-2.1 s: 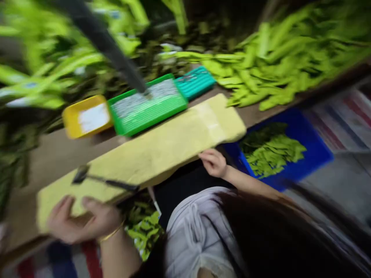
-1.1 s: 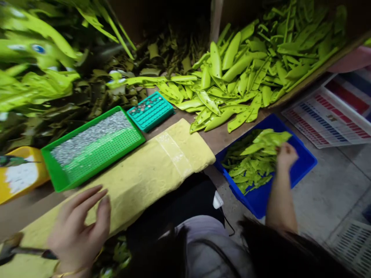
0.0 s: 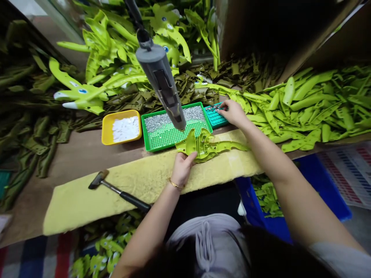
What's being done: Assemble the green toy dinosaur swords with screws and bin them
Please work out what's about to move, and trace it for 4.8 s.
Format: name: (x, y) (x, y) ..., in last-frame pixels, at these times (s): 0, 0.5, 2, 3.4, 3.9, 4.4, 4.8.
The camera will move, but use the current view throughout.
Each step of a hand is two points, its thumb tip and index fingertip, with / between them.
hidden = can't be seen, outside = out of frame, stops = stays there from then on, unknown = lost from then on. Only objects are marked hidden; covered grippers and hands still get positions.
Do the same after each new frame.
green dinosaur shell half, hollow side showing: (204, 146) (199, 145) (203, 148) (200, 152) (199, 151) (200, 154) (203, 152)
small battery light module: (217, 108) (206, 134) (207, 141) (202, 163) (204, 163) stops
long olive openwork blade: hidden hidden hidden hidden (17, 195) (33, 179) (97, 174)
left hand: (199, 151)/(197, 148) (198, 151)/(195, 149) (201, 153)/(198, 151) (58, 156)/(45, 159) outside (62, 171)/(44, 175) (133, 163)/(125, 149)
right hand: (219, 111)/(220, 109) (206, 133)/(207, 134) (218, 143)/(214, 130) (200, 163)/(201, 159) (200, 162)/(204, 157) (205, 158)/(204, 155) (209, 157)/(206, 154)

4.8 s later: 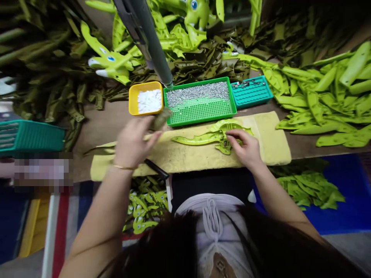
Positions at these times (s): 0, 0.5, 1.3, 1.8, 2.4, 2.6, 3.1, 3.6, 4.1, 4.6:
small battery light module: (225, 143) (226, 144) (225, 144) (225, 144) (225, 144) (225, 144) (228, 144) (226, 149) (217, 145) (218, 143)
long olive openwork blade: (125, 139) (178, 139) (176, 136) (176, 134) (173, 138) (177, 136) (178, 131) (183, 143) (180, 142) (181, 141)
left hand: (155, 133)/(148, 119) (209, 144)/(207, 133) (208, 141)/(211, 131) (210, 141)/(214, 132) (208, 140)/(212, 130) (207, 142)/(211, 131) (177, 142)/(175, 138) (169, 143)/(169, 148) (214, 144)/(215, 140) (217, 143)/(217, 139)
right hand: (229, 137)/(226, 134) (230, 138)/(228, 136) (219, 136)/(216, 130) (221, 136)/(217, 129) (220, 137)/(216, 129) (219, 138)/(216, 130) (223, 136)/(221, 128) (226, 141)/(223, 132) (219, 143)/(218, 143) (221, 144)/(220, 143)

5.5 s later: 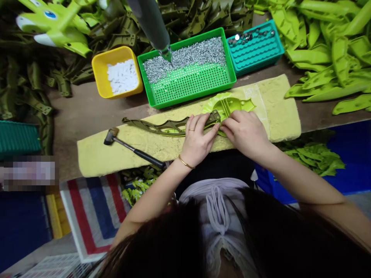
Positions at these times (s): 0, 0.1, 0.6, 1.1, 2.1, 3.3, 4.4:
green dinosaur shell half, hollow side showing: (227, 107) (228, 108) (230, 109) (228, 108) (227, 108) (212, 112) (217, 113)
small battery light module: (221, 126) (221, 127) (228, 127) (224, 126) (226, 128) (211, 127) (211, 127)
long olive openwork blade: (171, 127) (171, 127) (171, 127) (170, 127) (170, 127) (160, 126) (166, 128)
left hand: (216, 134)/(219, 126) (217, 136)/(219, 127) (224, 125)/(220, 130) (222, 126)/(220, 129) (225, 124)/(220, 128) (204, 135)/(204, 125) (108, 117)/(117, 118)
right hand: (222, 127)/(224, 129) (224, 129)/(224, 129) (233, 127)/(231, 125) (230, 134)/(230, 132) (230, 131)/(235, 133) unknown

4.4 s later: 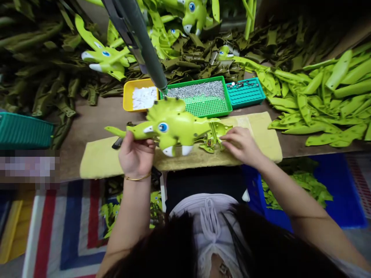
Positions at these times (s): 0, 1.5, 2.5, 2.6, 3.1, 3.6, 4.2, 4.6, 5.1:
green dinosaur shell half, hollow side showing: (214, 133) (213, 130) (214, 130) (214, 129) (213, 130) (214, 148) (213, 137) stops
long olive openwork blade: (194, 141) (194, 141) (194, 141) (194, 141) (194, 141) (194, 141) (194, 141) (194, 141) (140, 125)
green dinosaur shell half with blue eye: (171, 128) (179, 121) (181, 123) (181, 123) (176, 124) (196, 134) (211, 132) stops
left hand: (130, 127)/(138, 128) (147, 129)/(154, 130) (149, 129)/(153, 130) (149, 129)/(153, 131) (141, 130)/(146, 133) (155, 128)/(163, 133) (169, 147)/(168, 149) (168, 146)/(168, 147) (160, 132)/(157, 136)
right hand: (225, 138)/(223, 135) (214, 148)/(215, 150) (214, 148)/(215, 152) (214, 149)/(215, 152) (214, 148)/(215, 148) (205, 152)/(200, 122) (220, 142)/(214, 120) (219, 143)/(214, 122) (229, 123)/(226, 131)

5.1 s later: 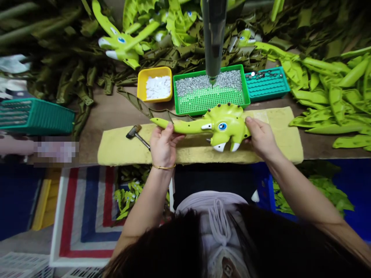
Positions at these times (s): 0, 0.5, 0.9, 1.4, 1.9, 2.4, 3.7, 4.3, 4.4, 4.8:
green dinosaur shell half, hollow side showing: (226, 133) (229, 117) (266, 106) hidden hidden hidden hidden hidden hidden hidden
long olive openwork blade: (155, 114) (167, 127) (161, 130) (171, 131) (171, 129) (164, 130) (158, 130) (150, 123) (150, 123) (137, 125)
green dinosaur shell half with blue eye: (226, 127) (228, 122) (265, 110) (223, 131) (232, 130) (234, 123) (228, 122) (217, 128) (217, 129) (208, 117)
long olive openwork blade: hidden hidden hidden hidden outside outside outside (337, 95) (336, 94) (309, 28)
short olive plastic cover piece: hidden hidden hidden hidden hidden hidden hidden (220, 51) (215, 46) (278, 102)
left hand: (174, 124)/(170, 127) (207, 131)/(210, 120) (199, 127)/(201, 117) (174, 138)/(184, 134) (237, 135)/(237, 112) (238, 133)/(236, 118) (232, 130)/(233, 110) (220, 135)/(221, 125) (220, 134)/(222, 124) (227, 114)/(225, 105)
right hand: (247, 118)/(242, 127) (247, 127)/(244, 112) (214, 125)/(208, 113) (305, 37)/(309, 36) outside (316, 100)/(318, 90) (253, 107)/(240, 112) (232, 57)/(227, 56) (233, 49)/(230, 47) (282, 99)/(284, 91)

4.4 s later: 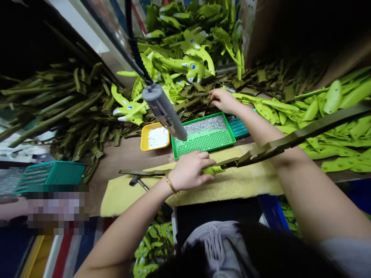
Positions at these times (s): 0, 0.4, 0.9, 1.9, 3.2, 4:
long olive openwork blade: (152, 172) (141, 177) (140, 179) (181, 170) (190, 173) (184, 176)
green dinosaur shell half with blue eye: (210, 170) (201, 159) (204, 160) (229, 170) (224, 172) (221, 173)
long olive openwork blade: (296, 137) (260, 95) (269, 97) (299, 105) (281, 125) (281, 123)
short olive plastic cover piece: (200, 101) (256, 142) (228, 143) (250, 163) (261, 149) (259, 148)
left hand: (213, 176)/(214, 164) (217, 156)/(215, 145) (219, 157)/(215, 148) (250, 163)/(239, 156) (259, 155)/(254, 133) (254, 155)/(253, 134)
right hand: (214, 101)/(211, 100) (257, 141)/(258, 133) (226, 150)/(242, 130) (247, 163)/(247, 162) (283, 137)/(266, 134) (276, 140)/(267, 135)

